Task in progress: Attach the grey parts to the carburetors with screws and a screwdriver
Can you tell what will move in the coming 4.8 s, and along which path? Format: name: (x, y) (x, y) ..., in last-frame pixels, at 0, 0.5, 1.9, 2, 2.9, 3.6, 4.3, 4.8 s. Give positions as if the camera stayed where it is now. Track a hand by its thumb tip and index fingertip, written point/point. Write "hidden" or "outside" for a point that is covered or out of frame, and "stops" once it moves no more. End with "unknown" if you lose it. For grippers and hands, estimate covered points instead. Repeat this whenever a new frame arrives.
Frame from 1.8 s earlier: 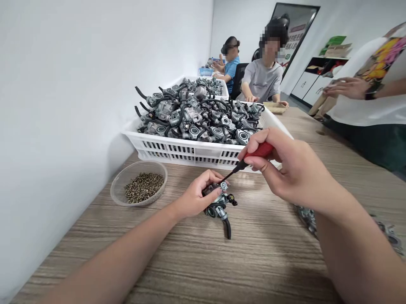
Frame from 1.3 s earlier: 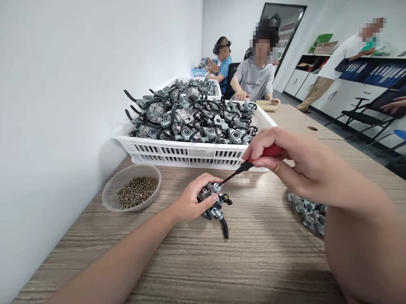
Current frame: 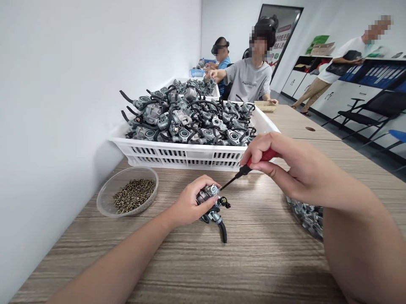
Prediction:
red-handled screwdriver: (251, 164) (250, 164) (249, 172) (249, 172) (247, 170) (252, 178) stops
right hand: (253, 169)/(253, 166) (251, 168)/(255, 165) (252, 180)/(244, 174) (247, 174)/(248, 171) (244, 174)/(241, 160) (256, 184)/(256, 183) (256, 186)/(249, 174) (254, 182)/(252, 176)

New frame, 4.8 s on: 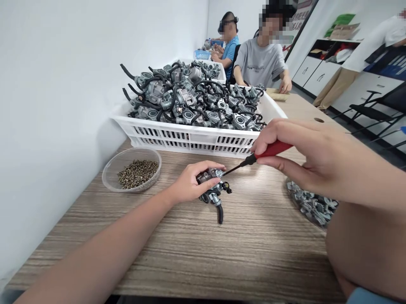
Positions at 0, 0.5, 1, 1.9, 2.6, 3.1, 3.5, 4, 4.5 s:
left hand: (220, 181)/(225, 168) (220, 180)/(224, 170) (220, 179)/(225, 169) (217, 168)/(222, 168) (215, 167)/(217, 164) stops
right hand: (261, 160)/(258, 155) (257, 157)/(259, 149) (258, 159)/(259, 149) (259, 161)/(254, 156) (253, 159)/(254, 152) (254, 164)/(250, 154) (247, 155)/(261, 154) (249, 151)/(258, 148) (252, 163)/(257, 153)

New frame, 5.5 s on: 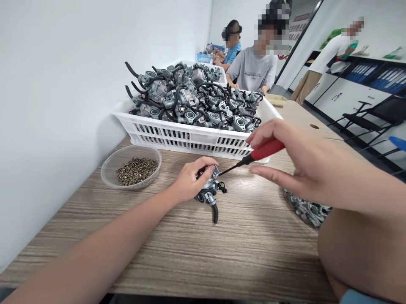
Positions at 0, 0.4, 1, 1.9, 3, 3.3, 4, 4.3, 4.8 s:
left hand: (213, 168)/(217, 166) (213, 167)/(217, 166) (212, 167)/(216, 166) (213, 167)/(216, 169) (210, 164)/(210, 166) (210, 165)/(210, 166) (210, 165)/(211, 166) (209, 164)/(209, 165) (214, 180)/(220, 167)
right hand: (252, 166)/(254, 154) (254, 157)/(258, 148) (264, 162)/(251, 157) (247, 150)/(255, 148) (249, 158)/(254, 151) (247, 158)/(254, 154) (250, 156)/(256, 154) (248, 154)/(256, 156) (251, 156)/(253, 152)

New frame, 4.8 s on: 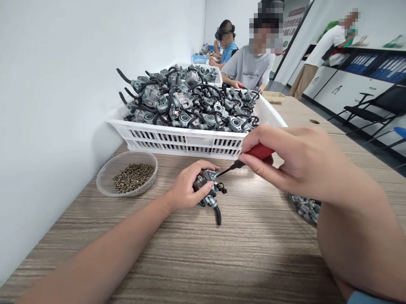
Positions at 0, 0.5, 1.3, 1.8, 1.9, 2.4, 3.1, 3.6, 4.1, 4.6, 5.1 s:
right hand: (244, 158)/(247, 154) (248, 160)/(250, 158) (251, 157)/(256, 154) (249, 156)/(254, 154) (249, 157)/(255, 154) (249, 158)/(254, 155) (255, 164)/(249, 152) (242, 152)/(251, 152) (245, 153)/(248, 153) (258, 160)/(250, 158) (243, 153)/(252, 152)

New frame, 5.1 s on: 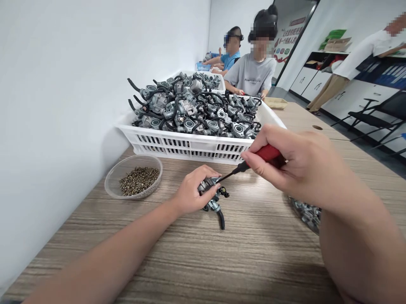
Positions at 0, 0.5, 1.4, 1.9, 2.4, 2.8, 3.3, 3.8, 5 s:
red-handled screwdriver: (250, 162) (248, 165) (250, 164) (249, 157) (252, 165) (250, 164) (250, 160) (261, 153) (248, 156)
left hand: (218, 185)/(219, 180) (216, 185)/(214, 176) (217, 186)/(214, 174) (218, 186)/(214, 177) (211, 180)/(218, 176) (211, 178)/(218, 174) (211, 179)/(219, 175) (216, 189)/(217, 180) (218, 192)/(219, 186)
right hand: (245, 160)/(254, 159) (254, 166)/(250, 163) (255, 170)/(246, 157) (251, 158)/(254, 152) (260, 177)/(245, 161) (249, 167)/(250, 162) (244, 158)/(251, 154) (253, 153)/(260, 141) (243, 154)/(250, 147)

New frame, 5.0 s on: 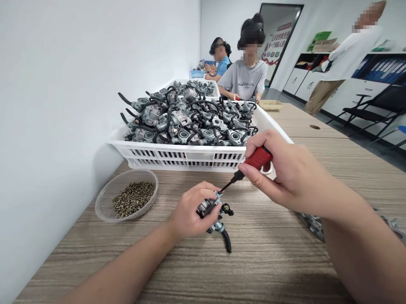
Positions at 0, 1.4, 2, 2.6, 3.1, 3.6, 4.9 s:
red-handled screwdriver: (246, 170) (248, 166) (246, 165) (243, 168) (239, 175) (240, 177) (237, 166)
right hand: (242, 168)/(248, 159) (246, 168)/(249, 155) (244, 168)/(245, 158) (239, 166)/(241, 157) (229, 168)/(243, 159) (233, 166)/(239, 163) (231, 158)/(241, 154)

